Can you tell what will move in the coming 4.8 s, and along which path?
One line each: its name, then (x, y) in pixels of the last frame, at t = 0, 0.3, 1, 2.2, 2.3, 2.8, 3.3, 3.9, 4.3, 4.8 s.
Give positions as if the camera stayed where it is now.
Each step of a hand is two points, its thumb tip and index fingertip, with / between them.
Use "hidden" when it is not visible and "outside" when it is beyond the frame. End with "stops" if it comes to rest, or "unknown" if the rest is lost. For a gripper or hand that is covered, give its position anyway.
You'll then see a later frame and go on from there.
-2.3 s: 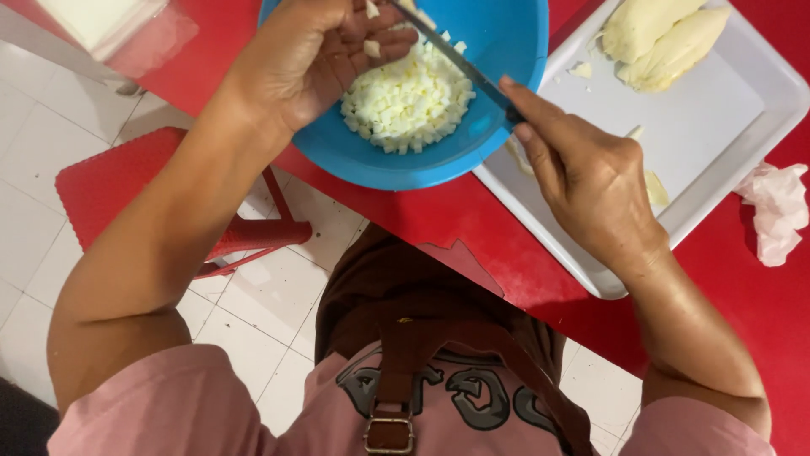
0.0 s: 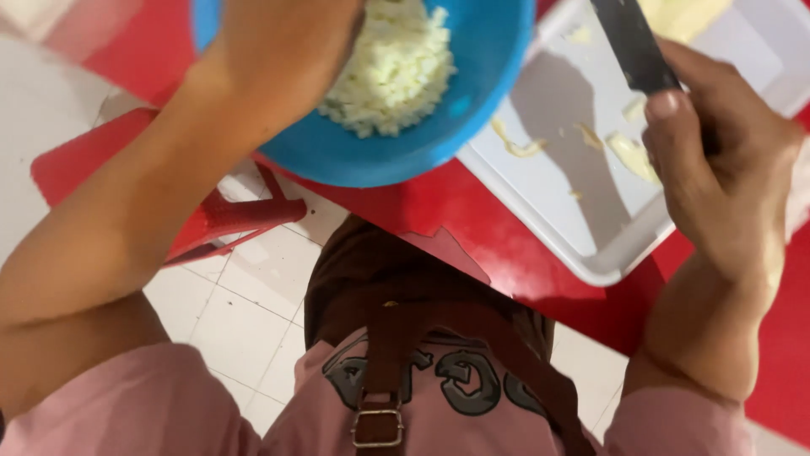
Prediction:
black-handled kitchen knife: (643, 61) (704, 107) (758, 164) (688, 148) (687, 148) (659, 151) (645, 152) (672, 152) (675, 155) (663, 151)
pale yellow vegetable strips: (632, 156) (632, 156) (650, 174) (634, 80) (634, 86) (623, 96) (616, 90) (641, 96) (641, 100) (632, 97)
right hand: (667, 90)/(655, 41) (721, 137)/(720, 94) (771, 195)/(766, 163) (700, 199)/(707, 158) (697, 198)/(704, 156) (672, 198)/(680, 160) (656, 193)/(671, 159) (690, 195)/(674, 161) (687, 199)/(688, 161) (677, 194)/(682, 160)

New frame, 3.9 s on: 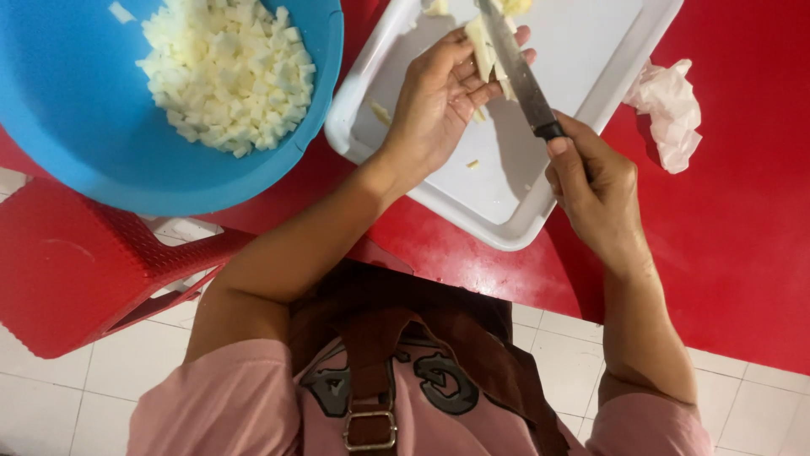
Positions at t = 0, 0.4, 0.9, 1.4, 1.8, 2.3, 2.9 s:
black-handled kitchen knife: (534, 104) (537, 107) (529, 105) (535, 107) (554, 102) (473, 110) (324, 93)
pale yellow vegetable strips: (489, 54) (491, 58) (488, 57) (485, 50) (489, 87) (243, 59) (128, 69)
left hand: (476, 44)/(496, 42) (484, 42)/(501, 24) (475, 38)/(495, 19) (489, 55)/(493, 25) (489, 61)/(499, 59) (265, 48)/(285, 7) (141, 43)/(170, 15)
right hand: (557, 144)/(542, 113) (556, 148)/(553, 110) (552, 146)/(550, 110) (556, 148)/(556, 111) (574, 144)/(573, 106) (519, 156)/(513, 109) (378, 127)/(340, 81)

